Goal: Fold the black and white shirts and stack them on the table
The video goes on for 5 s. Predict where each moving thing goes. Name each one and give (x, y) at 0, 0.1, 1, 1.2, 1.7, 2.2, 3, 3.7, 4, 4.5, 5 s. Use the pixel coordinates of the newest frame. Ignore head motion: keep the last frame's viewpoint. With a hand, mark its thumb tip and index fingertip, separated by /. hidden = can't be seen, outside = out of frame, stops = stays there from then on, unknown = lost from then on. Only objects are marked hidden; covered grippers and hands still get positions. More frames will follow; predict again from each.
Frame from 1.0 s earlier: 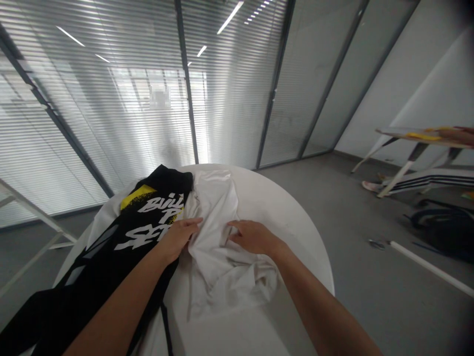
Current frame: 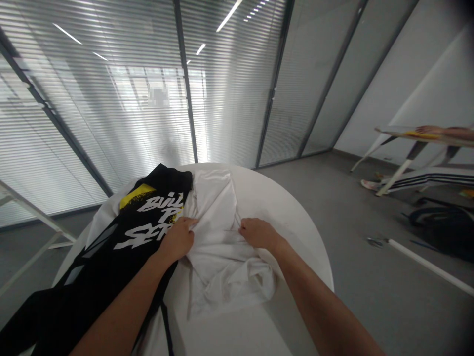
white shirt: (220, 245) (220, 246) (218, 243) (218, 245) (219, 254) (221, 264) (222, 268) (224, 271) (224, 271) (224, 273) (225, 277)
left hand: (190, 232)/(198, 220) (190, 229)/(195, 218) (198, 291)/(204, 288) (189, 302)/(200, 302) (186, 299)/(191, 290) (204, 293)/(181, 299) (193, 285)/(179, 288) (204, 241)/(196, 260) (202, 239)/(200, 235) (203, 233)/(205, 224) (203, 231)/(204, 231)
right hand: (241, 228)/(244, 231) (243, 228)/(245, 232) (240, 274)/(233, 268) (252, 296)/(242, 291) (270, 301)/(262, 304) (231, 253)/(236, 258) (240, 226)/(248, 230) (239, 224)/(248, 230) (243, 230)/(247, 235) (235, 221)/(235, 210) (226, 223)/(226, 218)

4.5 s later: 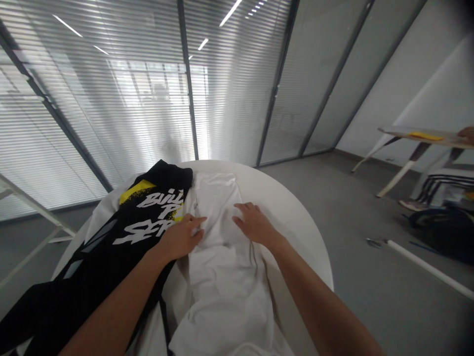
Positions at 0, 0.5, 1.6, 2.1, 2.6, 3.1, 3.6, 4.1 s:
white shirt: (224, 270) (225, 275) (226, 278) (228, 279) (225, 268) stops
left hand: (203, 230)/(205, 221) (203, 228)/(203, 228) (199, 226)/(196, 235) (194, 210)/(192, 220) (201, 206)/(197, 208) (203, 202)/(201, 196) (205, 195)/(204, 186) (206, 197)/(209, 186)
right hand: (235, 218)/(235, 207) (226, 221)/(226, 215) (237, 219)/(232, 212) (237, 214)/(235, 202) (238, 212)/(241, 202) (239, 205)/(236, 206) (242, 201)/(240, 205) (240, 205)/(237, 196)

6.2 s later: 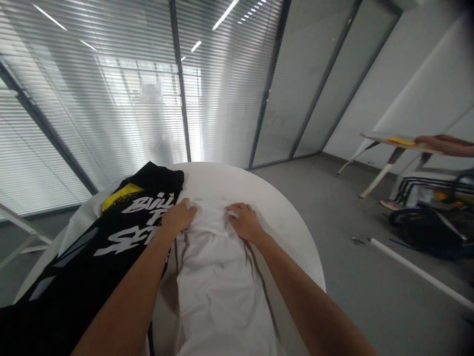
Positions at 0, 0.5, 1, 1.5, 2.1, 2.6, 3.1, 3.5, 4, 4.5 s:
right hand: (231, 216)/(226, 209) (232, 212)/(229, 201) (233, 210)/(234, 201) (231, 208)/(236, 198) (247, 199)/(250, 190) (232, 209)/(232, 208) (238, 203)/(238, 193) (232, 213)/(231, 203) (236, 200)/(234, 200) (234, 203)/(233, 199)

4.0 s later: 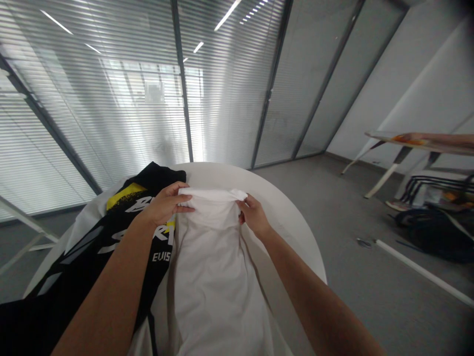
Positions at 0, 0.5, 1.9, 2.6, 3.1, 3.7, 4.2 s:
white shirt: (216, 275) (217, 274) (215, 284) (212, 273) (208, 263) (207, 251) (207, 243)
left hand: (193, 198)/(191, 191) (190, 199)/(188, 191) (194, 219)/(183, 220) (193, 204)/(190, 206) (190, 203)/(187, 202) (192, 195)/(191, 196) (191, 189)/(191, 190)
right hand: (237, 200)/(234, 200) (235, 202)/(233, 198) (233, 212)/(233, 208) (234, 211)/(234, 199) (235, 207)/(240, 195) stops

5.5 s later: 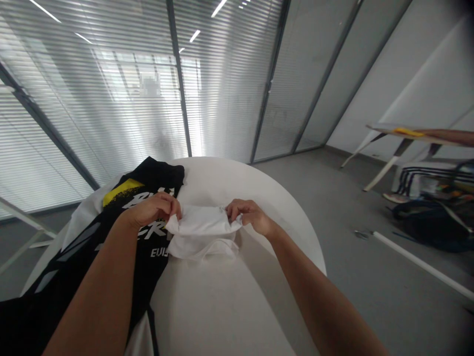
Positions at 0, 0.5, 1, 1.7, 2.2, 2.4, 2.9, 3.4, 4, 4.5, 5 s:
white shirt: (204, 232) (207, 233) (208, 208) (215, 198) (209, 215) (208, 209) stops
left hand: (174, 212)/(172, 214) (194, 221)/(186, 219) (201, 192)/(200, 188) (193, 182)/(188, 180) (191, 201)/(186, 203) (186, 197)/(184, 200) (189, 201)/(183, 194) (203, 215)/(203, 211) (199, 206)/(198, 206) stops
right hand: (245, 220)/(235, 222) (231, 216)/(235, 219) (229, 202)/(226, 197) (245, 187)/(239, 184) (240, 196)/(241, 192) (236, 204)/(236, 190) (237, 204)/(238, 203) (234, 218)/(223, 210) (234, 215)/(230, 215) (233, 209)/(232, 204) (227, 211)/(230, 204)

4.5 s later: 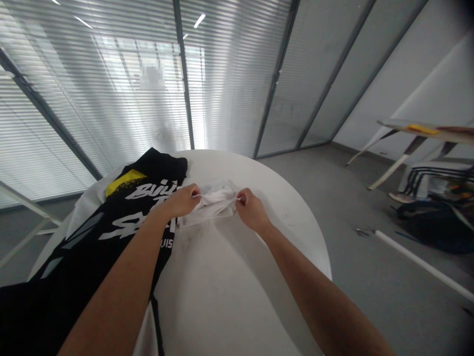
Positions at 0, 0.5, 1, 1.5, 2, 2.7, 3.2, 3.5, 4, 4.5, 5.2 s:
white shirt: (213, 204) (213, 203) (213, 205) (214, 206) (213, 211) (209, 215) (208, 217) (211, 222) (212, 221) (213, 212) (213, 212)
left hand: (200, 197)/(200, 198) (201, 201)/(200, 201) (200, 200)/(198, 201) (204, 212)/(205, 211) (195, 226)/(199, 225) (191, 213)/(190, 203) (176, 228)/(183, 213) (175, 229)/(186, 211) (196, 192)/(192, 199) unknown
right hand: (237, 203)/(236, 198) (231, 205)/(234, 198) (241, 206)/(238, 203) (236, 201)/(235, 186) (236, 219)/(228, 215) (234, 211)/(231, 206) (237, 234)/(228, 223) (251, 250)/(243, 242) (236, 205)/(239, 204) (240, 197)/(241, 193) (241, 221)/(246, 224)

